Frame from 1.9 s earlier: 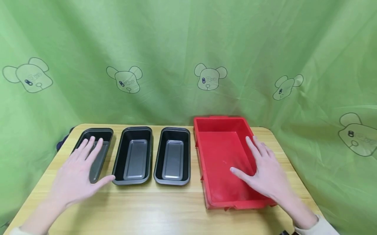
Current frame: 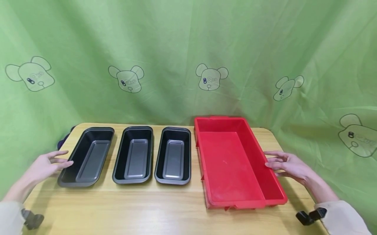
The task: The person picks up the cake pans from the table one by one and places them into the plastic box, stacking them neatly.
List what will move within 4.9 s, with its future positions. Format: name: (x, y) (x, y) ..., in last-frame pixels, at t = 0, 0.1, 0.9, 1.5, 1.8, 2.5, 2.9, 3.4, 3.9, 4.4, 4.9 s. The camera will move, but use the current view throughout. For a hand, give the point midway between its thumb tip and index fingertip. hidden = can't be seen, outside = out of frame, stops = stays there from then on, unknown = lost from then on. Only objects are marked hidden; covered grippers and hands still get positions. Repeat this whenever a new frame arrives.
black loaf pan: (88, 157) (88, 157) (88, 156) (88, 156) (86, 158) (88, 151) (100, 149) (120, 145) (143, 146) (167, 144) (188, 142)
left hand: (80, 155) (81, 155) (84, 155) (84, 155) (81, 157) (82, 152) (95, 149) (114, 146) (138, 144) (162, 143) (181, 140)

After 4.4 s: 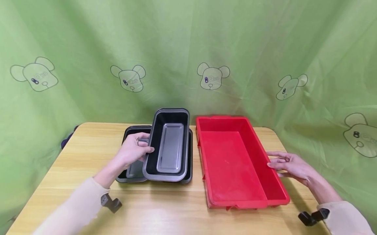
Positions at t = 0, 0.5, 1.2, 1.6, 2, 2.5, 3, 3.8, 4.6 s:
black loaf pan: (168, 144) (189, 141) (212, 140) (224, 140) (231, 141) (234, 143) (237, 145) (242, 154) (241, 157)
left hand: (164, 143) (183, 140) (205, 139) (215, 139) (223, 141) (226, 143) (229, 144) (235, 153) (234, 155)

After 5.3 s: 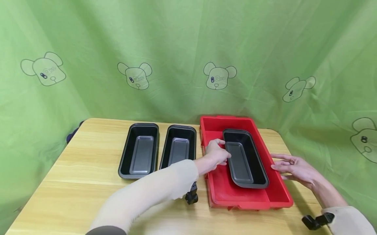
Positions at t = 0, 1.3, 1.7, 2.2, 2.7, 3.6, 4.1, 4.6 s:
left hand: (237, 148) (187, 129) (163, 128) (137, 133) (131, 141) (138, 147) stops

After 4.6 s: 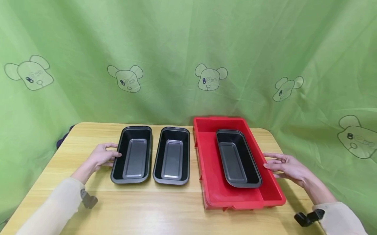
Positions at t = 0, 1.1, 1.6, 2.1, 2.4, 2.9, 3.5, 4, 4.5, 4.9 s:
black loaf pan: (133, 154) (126, 150) (130, 146) (138, 143) (144, 141) (156, 139) (173, 140) (186, 140) (198, 138) (207, 138)
left hand: (130, 151) (124, 146) (127, 142) (135, 139) (140, 137) (151, 135) (168, 136) (180, 135) (192, 133) (200, 133)

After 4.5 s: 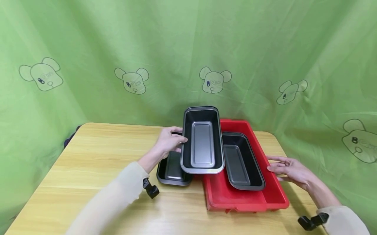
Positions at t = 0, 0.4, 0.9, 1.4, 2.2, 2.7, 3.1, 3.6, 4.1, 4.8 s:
black loaf pan: (202, 140) (210, 140) (221, 143) (229, 144) (239, 149) (241, 152) (242, 154) (243, 158) (243, 160) (241, 160)
left hand: (196, 135) (203, 135) (213, 138) (220, 139) (230, 143) (233, 146) (234, 147) (236, 150) stops

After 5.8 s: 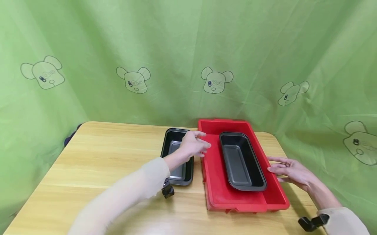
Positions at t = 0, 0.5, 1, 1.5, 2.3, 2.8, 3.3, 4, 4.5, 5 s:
left hand: (218, 140) (200, 134) (181, 134) (171, 140) (175, 148) (176, 149) (175, 149) (173, 150) (172, 147) (172, 145)

